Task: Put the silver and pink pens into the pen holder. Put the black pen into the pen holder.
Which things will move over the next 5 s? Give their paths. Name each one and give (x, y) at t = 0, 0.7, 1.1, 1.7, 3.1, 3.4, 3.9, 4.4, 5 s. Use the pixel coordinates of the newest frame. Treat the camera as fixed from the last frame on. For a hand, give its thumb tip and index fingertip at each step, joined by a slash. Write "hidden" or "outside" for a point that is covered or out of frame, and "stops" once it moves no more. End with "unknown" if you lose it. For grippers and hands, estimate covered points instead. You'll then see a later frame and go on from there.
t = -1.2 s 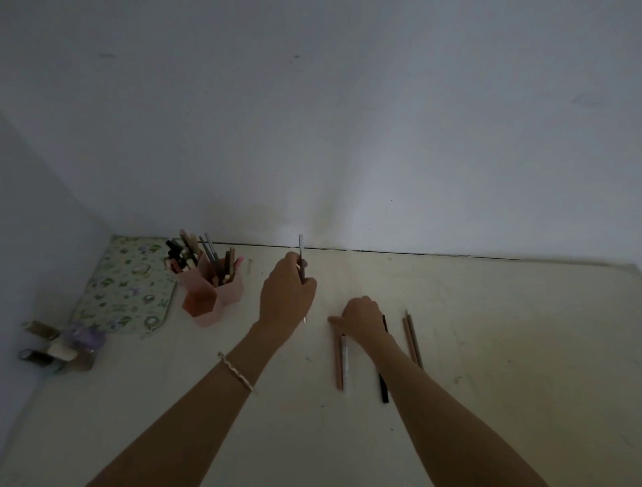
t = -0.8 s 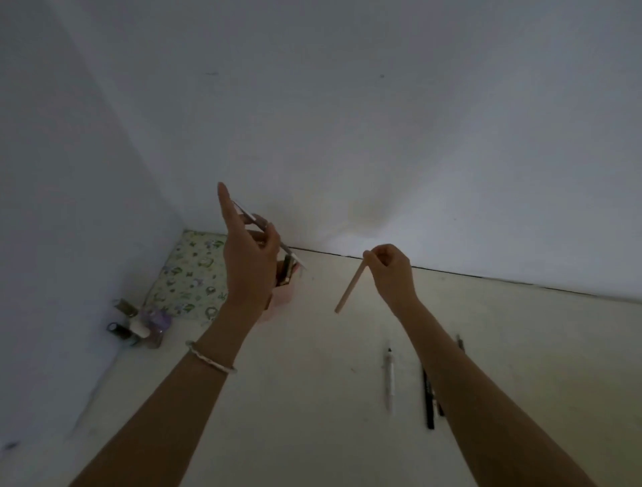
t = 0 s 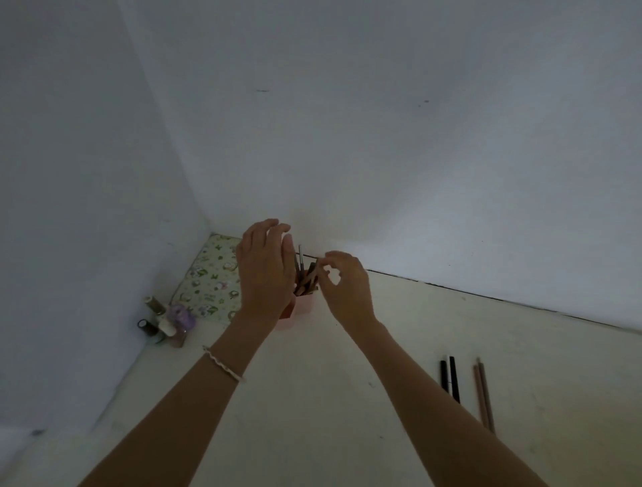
black pen: (444, 382) (444, 382) (457, 415) (397, 289) hidden hidden hidden hidden hidden
slim white pen: (449, 380) (449, 380) hidden hidden hidden hidden hidden hidden (313, 253)
black pen: (455, 384) (455, 384) (455, 384) (455, 384) (455, 384) (455, 384) (502, 405) (468, 356) (401, 289)
left hand: (281, 236)/(285, 232) (409, 375)/(412, 338) (416, 333)/(429, 306) (304, 237)/(300, 215) (460, 386)/(451, 377) (431, 369)/(436, 360) (439, 354)/(447, 320) (422, 350)/(430, 315) (307, 224)/(306, 198)
right hand: (322, 269)/(319, 261) (465, 332)/(454, 323) (437, 373)/(442, 386) (408, 268)/(420, 252) (514, 339)/(510, 315) (511, 345)/(505, 326) (467, 361)/(471, 366) (452, 352)/(455, 358) (416, 262)/(418, 250)

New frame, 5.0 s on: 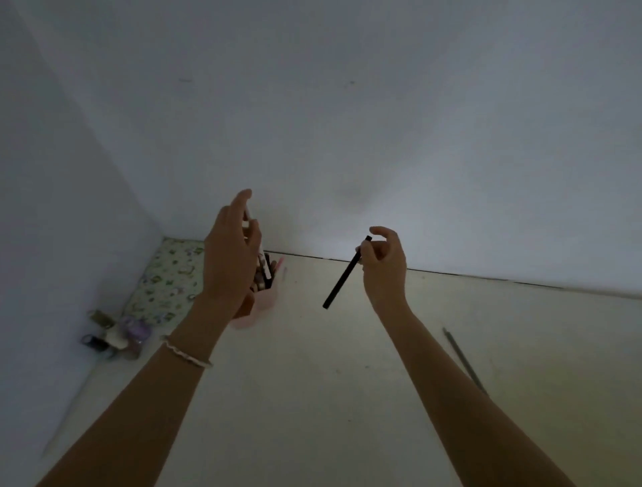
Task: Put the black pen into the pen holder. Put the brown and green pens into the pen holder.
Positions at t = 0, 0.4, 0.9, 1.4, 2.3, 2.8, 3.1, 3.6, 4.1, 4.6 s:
black pen: (347, 272) (308, 257) (264, 269) hidden hidden hidden hidden hidden hidden hidden
brown pen: (453, 362) (453, 362) (453, 362) (453, 362) (464, 371) (402, 290) (332, 265) (247, 238) hidden hidden
green pen: (464, 360) (464, 360) (464, 360) (464, 360) (464, 360) (471, 363) (394, 288) (317, 235) (278, 230) hidden
left hand: (252, 217)/(248, 191) (246, 238)/(245, 247) (240, 221)/(244, 221) (381, 302)/(393, 289) (434, 361)/(442, 352) (392, 307)/(391, 276) (337, 277)/(314, 216) (251, 243)/(243, 205) (220, 213)/(228, 208) (219, 263)/(209, 229)
right hand: (366, 246)/(367, 233) (331, 237)/(334, 228) (274, 274)/(270, 259) (415, 288)/(410, 268) (517, 332)/(511, 313) (462, 357)/(460, 335) (397, 297)/(396, 268) (328, 229)/(337, 202) (293, 224)/(300, 202) (277, 286)/(293, 254)

